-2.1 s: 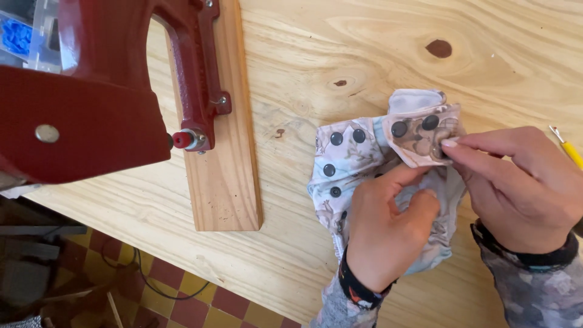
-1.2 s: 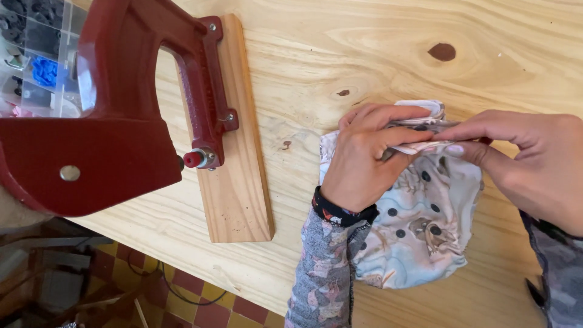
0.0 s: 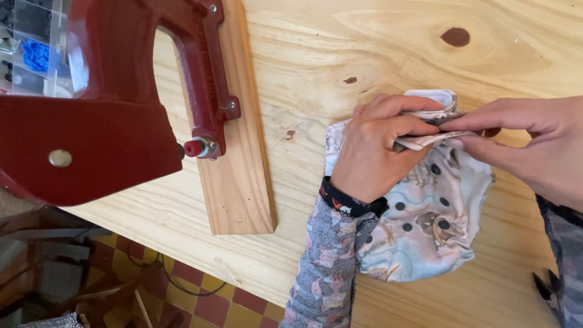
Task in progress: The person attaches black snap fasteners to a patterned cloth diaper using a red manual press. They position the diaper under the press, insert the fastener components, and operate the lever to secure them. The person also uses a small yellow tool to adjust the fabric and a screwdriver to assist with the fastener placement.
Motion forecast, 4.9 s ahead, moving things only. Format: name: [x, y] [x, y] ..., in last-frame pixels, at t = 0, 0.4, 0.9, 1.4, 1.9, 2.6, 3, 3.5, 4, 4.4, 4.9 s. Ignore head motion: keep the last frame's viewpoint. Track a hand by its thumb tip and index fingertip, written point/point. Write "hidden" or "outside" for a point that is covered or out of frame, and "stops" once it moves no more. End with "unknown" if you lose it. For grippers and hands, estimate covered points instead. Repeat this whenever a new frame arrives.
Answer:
patterned cloth diaper: [410, 187] [413, 187] [420, 190] [410, 193] [404, 186] [407, 187] [404, 188] [403, 191] [380, 319] hidden outside
black snap fastener piece: hidden hidden hidden outside [438, 135] [438, 130] [434, 129] [439, 129] [401, 220] outside outside
left hand: [439, 138]/[439, 134] [434, 139]/[437, 133] [446, 133]/[446, 129] [447, 114]/[429, 117] [440, 113]/[425, 112] [427, 130]/[430, 124] [425, 133]/[424, 128] [427, 131]/[430, 119] outside/[455, 270] unknown
right hand: [457, 135]/[447, 122] [462, 133]/[447, 122] outside outside [446, 137]/[451, 125] [446, 133]/[464, 114] [440, 133]/[453, 112] [445, 136]/[456, 110] outside/[471, 285] unknown

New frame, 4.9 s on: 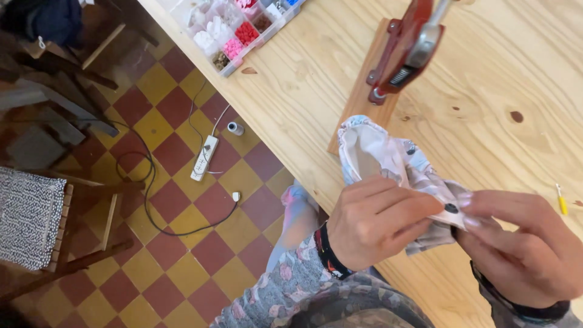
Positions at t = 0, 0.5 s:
patterned cloth diaper: [401, 173] [312, 102]
black snap fastener piece: [451, 209] [348, 119]
left hand: [431, 211]/[437, 204] [323, 110]/[322, 104]
right hand: [453, 221]/[473, 225] [366, 141]/[375, 135]

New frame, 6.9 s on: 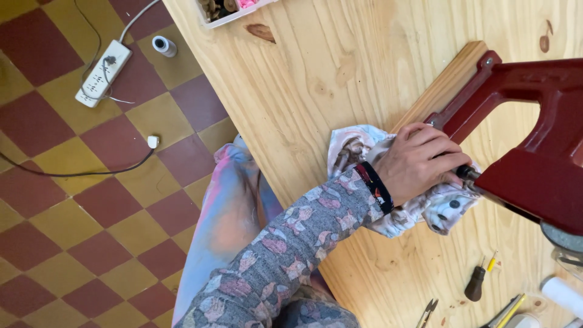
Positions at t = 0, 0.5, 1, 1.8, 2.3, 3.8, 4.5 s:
patterned cloth diaper: [401, 182] [384, 175] stops
red manual snap press with lever: hidden hidden [543, 146] [441, 98] [395, 118] [405, 114] [503, 111]
left hand: [467, 181]/[467, 158] outside outside outside outside outside outside

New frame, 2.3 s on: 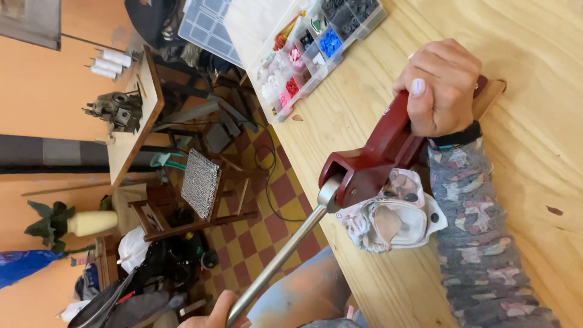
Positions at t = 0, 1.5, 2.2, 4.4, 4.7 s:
patterned cloth diaper: [387, 214] [387, 214] [387, 214] [387, 208] [359, 203]
red manual snap press with lever: [387, 150] [395, 146] [407, 123] hidden [392, 141]
left hand: [252, 320]/[244, 309] [256, 301]/[248, 290] [275, 299]/[270, 296] [392, 184]/[401, 176] [337, 236]/[344, 242]
right hand: [421, 80]/[407, 99] [430, 79]/[412, 89] outside unknown

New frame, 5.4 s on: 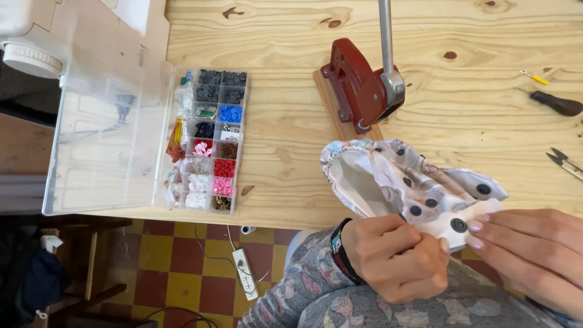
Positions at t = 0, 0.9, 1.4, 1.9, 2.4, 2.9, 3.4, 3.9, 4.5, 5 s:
patterned cloth diaper: [414, 193] [433, 209] [442, 192] [441, 179] [445, 190] [428, 195] [422, 197] [430, 204] [439, 197] [442, 194]
black snap fastener piece: [458, 225] [479, 195] [499, 219] [522, 219] [555, 247] hidden hidden hidden hidden hidden
left hand: [447, 243]/[426, 267] [429, 220]/[425, 200] [455, 182]/[458, 169] [495, 221]/[491, 200] [556, 321]/[557, 244] [476, 246]/[489, 193] [484, 246]/[484, 192] [512, 267]/[498, 220] [501, 229]/[504, 208] [513, 234]/[498, 215]
right hand: [484, 273]/[472, 239] [521, 200]/[484, 189] [532, 239]/[508, 215] [530, 228]/[524, 226] [555, 247]/[581, 251] [515, 303]/[524, 231] [532, 253]/[523, 215] [537, 249]/[533, 230] [518, 242]/[543, 232] [534, 221]/[574, 181]

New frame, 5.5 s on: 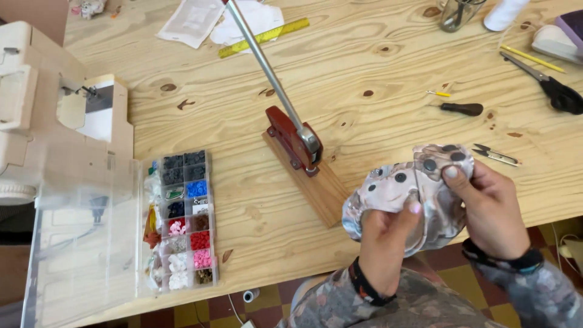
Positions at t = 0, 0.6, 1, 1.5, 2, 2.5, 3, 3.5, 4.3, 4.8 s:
patterned cloth diaper: [410, 196] [541, 148] [576, 107] outside [560, 107] [511, 137] [414, 135] [415, 136] [421, 139] [418, 143]
left hand: [418, 200]/[423, 187] [449, 191]/[475, 161] [560, 89]/[544, 96] outside [539, 92]/[517, 83] [480, 130]/[460, 120] [384, 121]/[361, 111] [402, 148]/[392, 152] [428, 154]/[409, 124] [423, 155]/[409, 138]
right hand: [447, 171]/[441, 166] outside/[581, 138] outside outside/[576, 161] outside [519, 91]/[507, 96] [439, 99]/[423, 91] [451, 127]/[448, 132] [419, 134]/[417, 113] [421, 149]/[412, 121]

